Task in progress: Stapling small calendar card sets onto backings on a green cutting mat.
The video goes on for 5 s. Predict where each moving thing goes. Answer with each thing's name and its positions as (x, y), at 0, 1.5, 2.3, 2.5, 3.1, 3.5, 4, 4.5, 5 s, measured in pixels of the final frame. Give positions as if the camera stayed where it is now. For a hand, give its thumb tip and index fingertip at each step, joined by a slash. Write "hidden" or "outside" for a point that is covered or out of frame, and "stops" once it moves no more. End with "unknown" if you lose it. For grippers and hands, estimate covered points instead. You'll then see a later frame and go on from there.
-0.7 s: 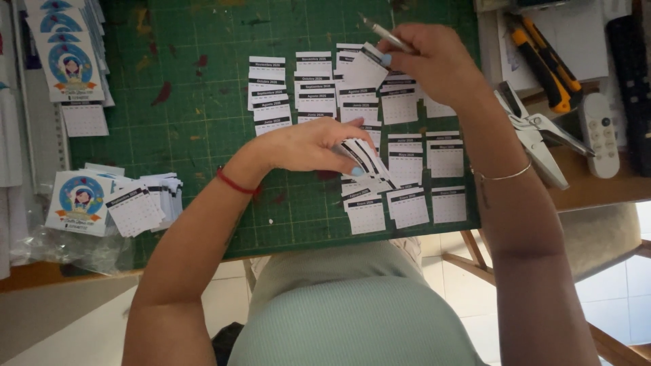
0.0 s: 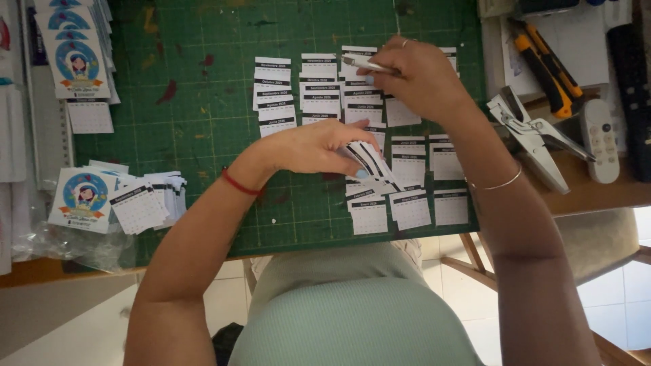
fanned stack of small calendar cards: (372, 167) (314, 84) (206, 158) (201, 179) (202, 191) (209, 190) (213, 190) (203, 198) (204, 200)
silver craft knife: (368, 66) (401, 47) (414, 56) (409, 69) (410, 82) (441, 77) (443, 78) (312, 121) (282, 120)
small white July calendar card: hidden (373, 77) (374, 93) (374, 101) (369, 118) (395, 108) (400, 111) (320, 153) (286, 148)
left hand: (359, 170)/(377, 169) (330, 90)/(299, 56) (206, 170)/(200, 134) (195, 187)/(205, 158) (202, 203)/(201, 173) (209, 201)/(214, 174) (215, 201)/(219, 176) (208, 211)/(206, 181) (205, 215)/(207, 187)
right hand: (371, 77)/(380, 83) (389, 70)/(391, 81) (397, 74)/(402, 74) (396, 84)/(382, 65) (393, 100)/(396, 101) (413, 94)/(418, 94) (420, 98)/(422, 95) (317, 135)/(320, 135) (290, 128)/(299, 127)

